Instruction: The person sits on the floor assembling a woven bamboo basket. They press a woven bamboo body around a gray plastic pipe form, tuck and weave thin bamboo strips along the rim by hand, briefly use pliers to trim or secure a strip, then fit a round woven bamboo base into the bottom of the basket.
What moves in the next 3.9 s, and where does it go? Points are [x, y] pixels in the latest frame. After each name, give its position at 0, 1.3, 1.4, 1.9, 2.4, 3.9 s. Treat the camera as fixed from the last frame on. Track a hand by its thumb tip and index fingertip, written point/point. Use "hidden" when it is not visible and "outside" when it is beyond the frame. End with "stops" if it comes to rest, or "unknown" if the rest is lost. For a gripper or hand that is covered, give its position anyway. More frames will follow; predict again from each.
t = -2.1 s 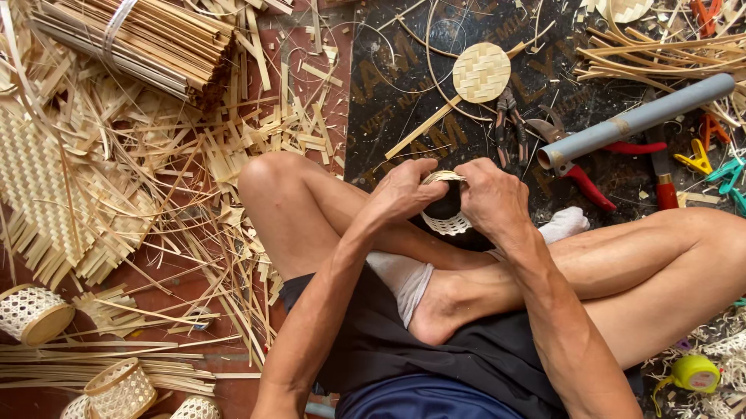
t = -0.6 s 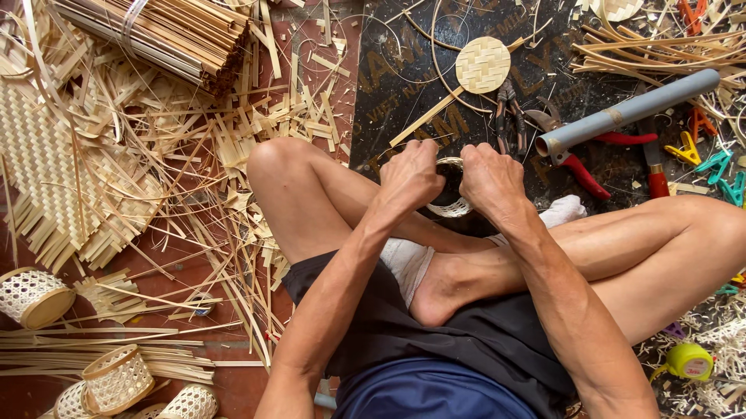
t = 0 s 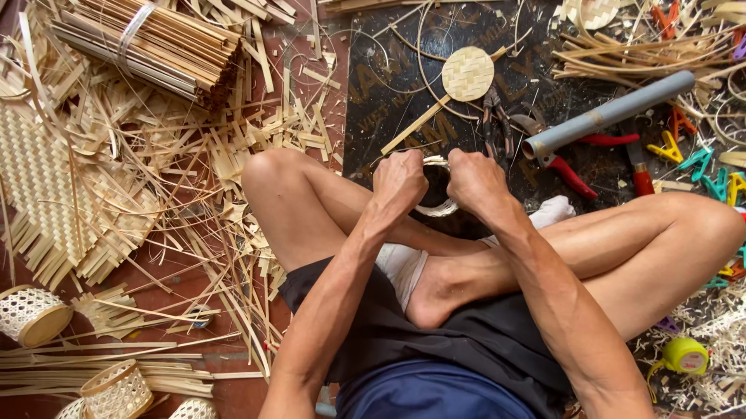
openwork woven bamboo basket body: [436, 186] [445, 201] [447, 203] [447, 202] [451, 211] [447, 221]
left hand: [414, 167]/[415, 166] [423, 185]/[422, 183] [428, 186]/[425, 180] [419, 189]/[423, 184] [425, 200]/[430, 192] [411, 239]/[425, 203]
right hand: [462, 173]/[461, 168] [451, 192]/[453, 177] [452, 193]/[453, 177] [480, 201]/[469, 191] [482, 202]/[470, 177] [476, 245]/[465, 213]

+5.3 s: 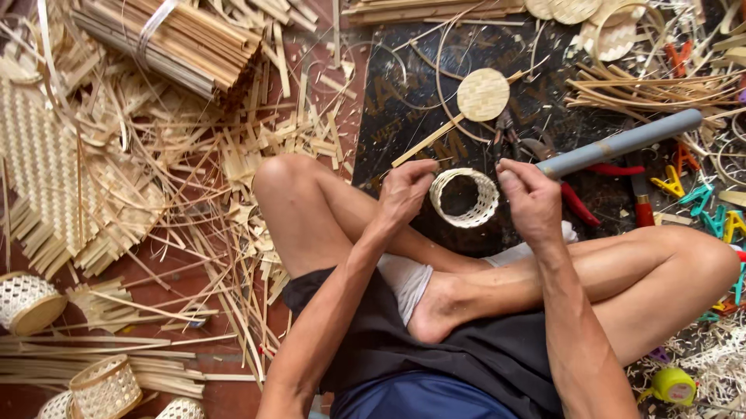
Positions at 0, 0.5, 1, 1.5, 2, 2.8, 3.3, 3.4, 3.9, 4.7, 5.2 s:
openwork woven bamboo basket body: [464, 198] [454, 196] [453, 196] [453, 199] [462, 197] [456, 187] [454, 214] [465, 222] [467, 241] [447, 201] [450, 212]
left hand: [428, 171]/[431, 160] [436, 174]/[447, 169] [435, 174]/[446, 170] [440, 177]/[442, 178] [442, 182]/[448, 171] [431, 188]/[434, 156] [437, 207]/[431, 174] [446, 215]/[442, 183] [432, 225]/[446, 207] [425, 186]/[425, 176] [434, 194]/[429, 193]
right hand: [502, 173]/[502, 159] [475, 183]/[462, 176] [478, 181]/[475, 176] [471, 188]/[464, 153] [482, 179]/[476, 174] [480, 191]/[483, 175] [511, 232]/[528, 194] [495, 236]/[509, 201] [500, 244]/[487, 229] [468, 188]/[470, 182] [472, 197]/[472, 189]

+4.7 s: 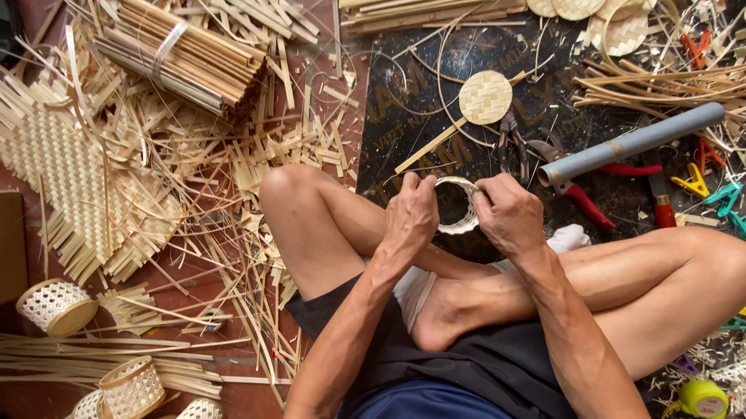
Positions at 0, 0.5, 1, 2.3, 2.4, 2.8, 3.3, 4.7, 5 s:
left hand: [432, 190]/[432, 180] [442, 197]/[438, 197] [444, 215]/[429, 194] [441, 178]/[458, 164] [443, 175]/[458, 167] [447, 176]/[457, 162] [460, 180]/[455, 176] [451, 182]/[444, 181] [457, 190]/[449, 188]
right hand: [476, 191]/[478, 185] [482, 200]/[481, 192] [484, 216]/[497, 191] [487, 185]/[479, 174] [486, 186]/[479, 176] [488, 187]/[488, 183] [481, 187]/[484, 177] [477, 219]/[494, 193] [486, 193]/[488, 189]

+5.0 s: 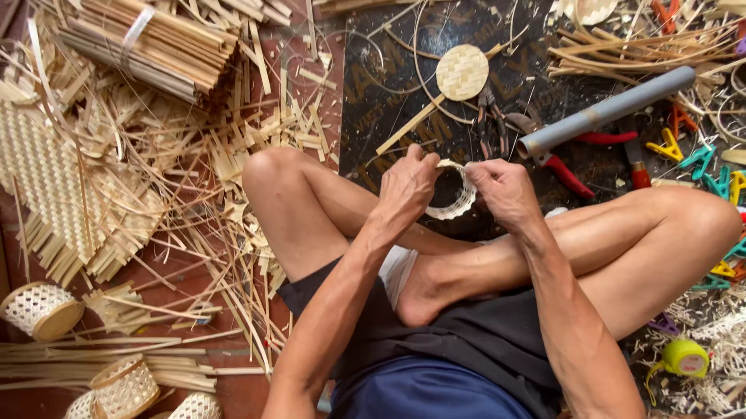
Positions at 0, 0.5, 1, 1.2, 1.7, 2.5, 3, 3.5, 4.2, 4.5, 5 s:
openwork woven bamboo basket body: [449, 190] [446, 191] [449, 191] [447, 190] [445, 188] [451, 191] [435, 170] [435, 169] [447, 176] [452, 181] [458, 189]
left hand: [439, 169]/[431, 168] [429, 168]/[424, 172] [428, 167]/[425, 170] [429, 170]/[428, 171] [431, 166]/[428, 170] [439, 169]/[430, 172] [412, 150]/[404, 166] [415, 152]/[411, 150] [429, 171]/[430, 159] [431, 188]/[444, 160] [439, 173]/[436, 165]
right hand: [468, 170]/[470, 167] [466, 186]/[467, 179] [462, 193]/[474, 173] [450, 175]/[462, 156] [458, 162]/[457, 155] [461, 162]/[465, 160] [476, 170]/[475, 167] [442, 189]/[457, 178] [465, 188]/[479, 163] [465, 206]/[467, 189] [480, 171]/[489, 177]

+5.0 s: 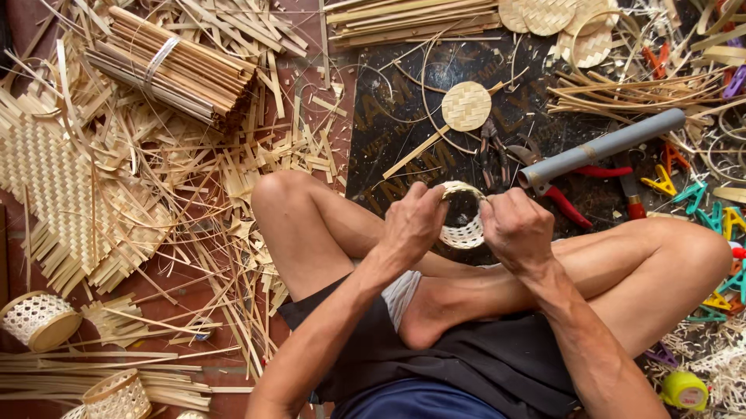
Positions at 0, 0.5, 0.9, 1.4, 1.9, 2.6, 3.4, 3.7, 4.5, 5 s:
openwork woven bamboo basket body: [460, 215] [450, 212] [448, 221] [446, 208] stops
short curved bamboo strip: hidden hidden hidden hidden hidden hidden hidden hidden [403, 163] [372, 195]
left hand: [443, 200]/[440, 192] [428, 227]/[443, 203] [436, 211]/[434, 192] [433, 205]/[425, 189] [424, 209]/[421, 192] [432, 204]/[425, 189] [392, 191]/[388, 183] [388, 177]/[383, 165] [384, 155]/[401, 148] [361, 191]/[377, 189]
right hand: [482, 200]/[491, 205] [481, 228]/[483, 219] [470, 213]/[477, 220] [474, 196]/[479, 204] [474, 197]/[475, 196] [481, 199]/[484, 190] [496, 205]/[505, 197] [498, 176]/[499, 170] [473, 234]/[473, 230] [487, 266]/[486, 245]

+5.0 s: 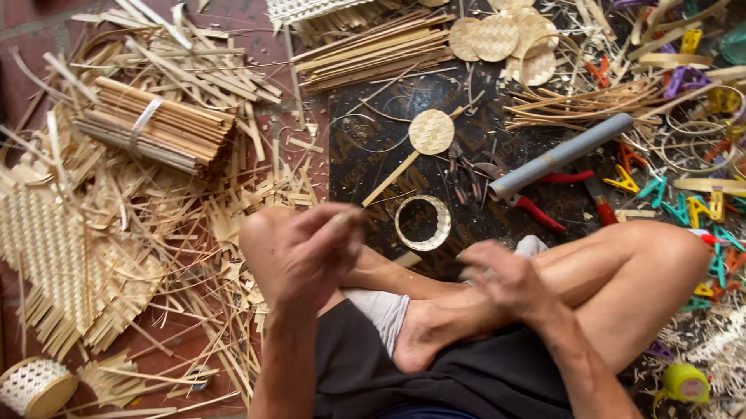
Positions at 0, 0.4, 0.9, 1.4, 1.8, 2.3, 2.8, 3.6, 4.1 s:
red-handled pruning shears: [522, 200] [522, 200] [522, 200] [522, 200] [515, 198] [541, 201] [418, 271] [405, 285] [408, 285]
gray plastic pipe: [561, 156] [561, 156] [554, 164] [537, 145] stops
short curved bamboo strip: [347, 221] [344, 221] [335, 231] [327, 230] [332, 224] [330, 225] [329, 231] stops
left hand: [336, 219]/[352, 216] [305, 246]/[314, 234] [327, 251]/[334, 246] [324, 242]/[327, 241] [339, 243]/[342, 241] [359, 246]/[364, 238] [364, 256]/[365, 248] [367, 266]/[366, 260] [367, 272]/[367, 267]
right hand: [470, 277]/[466, 256] [564, 232]/[574, 225] [535, 196]/[523, 166] [495, 191]/[502, 171] [522, 219]/[533, 182] [541, 242]/[528, 208] [451, 287]/[432, 241] [441, 299]/[421, 256] [442, 300]/[419, 271]

